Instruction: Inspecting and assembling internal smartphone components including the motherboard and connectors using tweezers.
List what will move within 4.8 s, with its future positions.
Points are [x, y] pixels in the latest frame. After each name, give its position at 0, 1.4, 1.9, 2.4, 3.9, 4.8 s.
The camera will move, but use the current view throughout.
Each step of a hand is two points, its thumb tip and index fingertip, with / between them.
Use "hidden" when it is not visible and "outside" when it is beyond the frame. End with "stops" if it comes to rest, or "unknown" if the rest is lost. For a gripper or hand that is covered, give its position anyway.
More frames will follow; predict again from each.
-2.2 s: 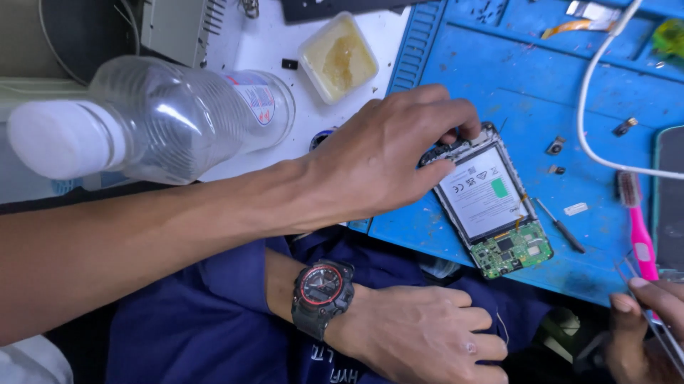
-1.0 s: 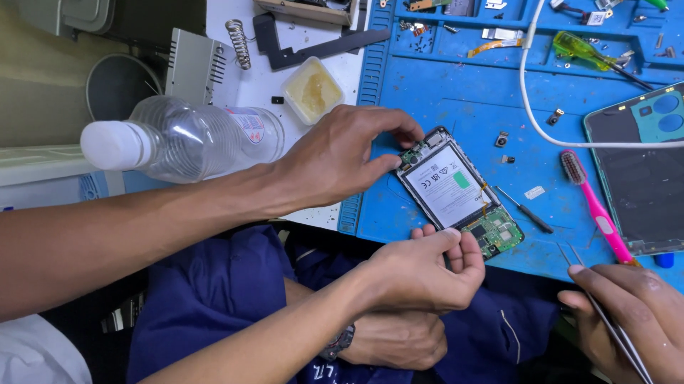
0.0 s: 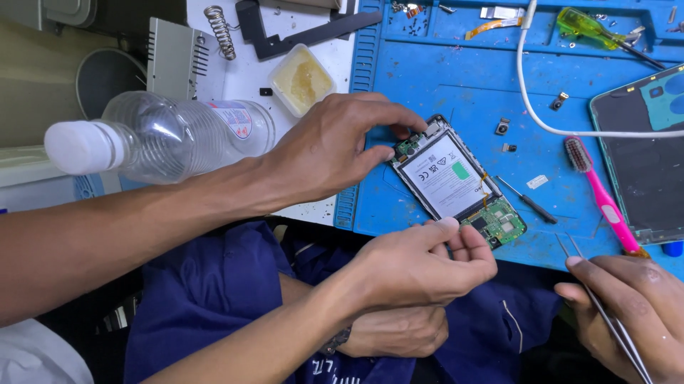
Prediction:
left hand: [388, 151]/[424, 125] [381, 140]/[412, 128] [373, 141]/[409, 133] [374, 139]/[401, 136] [395, 143]/[426, 124] [396, 143]/[424, 129]
right hand: [557, 290]/[572, 259] [563, 291]/[579, 263] [564, 289]/[581, 265] [567, 289]/[581, 264] [560, 302]/[574, 270] [566, 295]/[558, 275]

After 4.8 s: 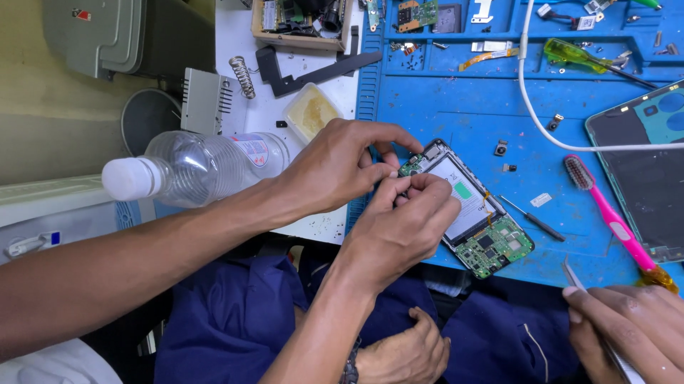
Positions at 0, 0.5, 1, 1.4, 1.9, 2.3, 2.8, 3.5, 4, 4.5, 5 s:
metal tweezers: [604, 333] [604, 333] [602, 330] [601, 330] [603, 331] [605, 324] [607, 325] [637, 317] [395, 254] stops
left hand: [394, 164]/[419, 150] [397, 163]/[420, 150] [403, 167]/[421, 155] [405, 165]/[425, 158] [401, 163]/[413, 156] [399, 156]/[415, 152] [398, 157]/[412, 156] [403, 156]/[418, 151] [396, 156]/[413, 153] [410, 160]/[419, 149] [418, 165]/[427, 149]
right hand: [572, 308]/[562, 289] [571, 308]/[561, 289] [572, 308]/[562, 287] [570, 307]/[562, 288] [569, 312]/[567, 282] [570, 309]/[578, 290] [570, 308]/[579, 292] [603, 309]/[617, 275] [563, 317]/[601, 297] [564, 320]/[569, 300] [565, 343]/[566, 316]

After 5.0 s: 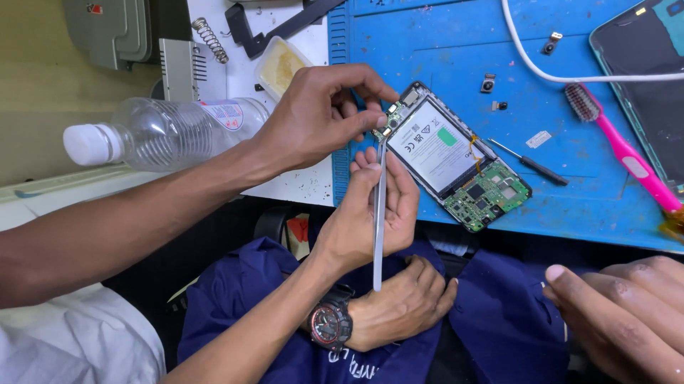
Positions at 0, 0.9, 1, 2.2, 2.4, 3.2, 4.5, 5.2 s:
left hand: [387, 116]/[396, 98] [384, 117]/[393, 99] [384, 117]/[393, 99] [383, 118]/[391, 102] [383, 118]/[390, 102] [385, 118]/[391, 106] [406, 49]/[388, 77] [400, 194]/[417, 154]

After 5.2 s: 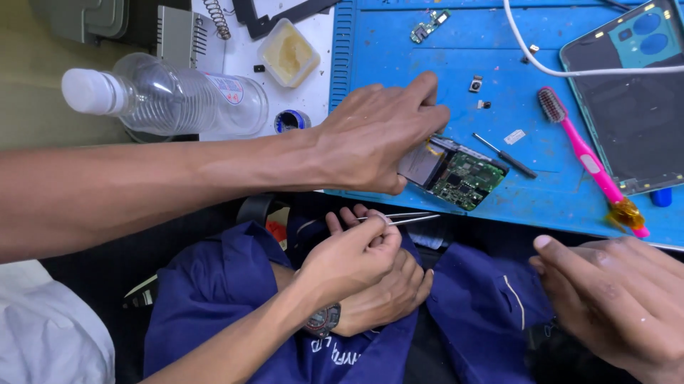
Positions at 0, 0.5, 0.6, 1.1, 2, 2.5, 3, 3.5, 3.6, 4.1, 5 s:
metal tweezers: [398, 219] [398, 219] [398, 219] [398, 219] [403, 179] [427, 190] [486, 199] [506, 221] [501, 209] [550, 215] [547, 211]
small green circuit board: [430, 26] [430, 26] [430, 26] [430, 26] [437, 25] [442, 31] [438, 147] hidden hidden hidden [448, 141]
left hand: [396, 175]/[418, 134] [351, 182]/[364, 114] [314, 181]/[340, 108] [436, 199]/[483, 170] [422, 33]/[416, 27] [412, 34]/[417, 57] [386, 141]/[396, 157] [409, 123]/[402, 149] [414, 118]/[404, 143] [419, 113]/[405, 138] [427, 109]/[398, 144]
right hand: [541, 261]/[536, 240] [577, 223]/[564, 217] [565, 232]/[559, 220] [516, 231]/[517, 217] [449, 182]/[437, 173] [487, 189]/[462, 185] [527, 211]/[518, 200] [494, 230]/[494, 208] [460, 200]/[466, 186] [503, 207]/[510, 184] [503, 201]/[512, 181]

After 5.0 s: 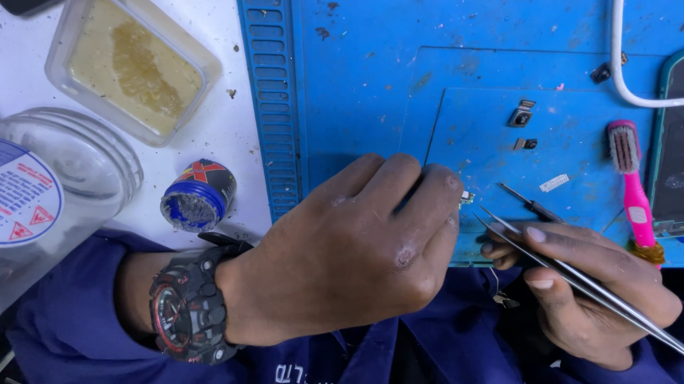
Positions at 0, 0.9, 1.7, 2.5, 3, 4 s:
metal tweezers: [582, 283] [573, 286] [625, 189] [625, 119] [611, 101] [634, 125]
small green circuit board: [464, 197] hidden [433, 190] stops
left hand: [450, 184]/[404, 248] [457, 193]/[416, 235] [475, 260]/[513, 205] [484, 314]/[543, 274] [489, 299]/[535, 253] [438, 210]/[449, 204]
right hand: [528, 268]/[536, 231] [529, 280]/[522, 237] [671, 278]/outside outside outside outside

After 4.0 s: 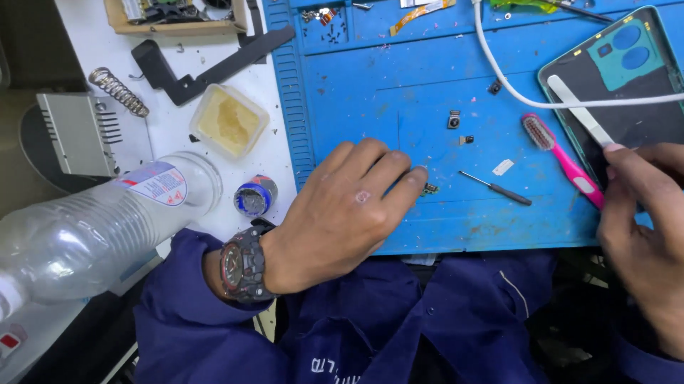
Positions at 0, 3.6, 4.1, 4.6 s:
metal tweezers: [588, 122] [590, 142] stops

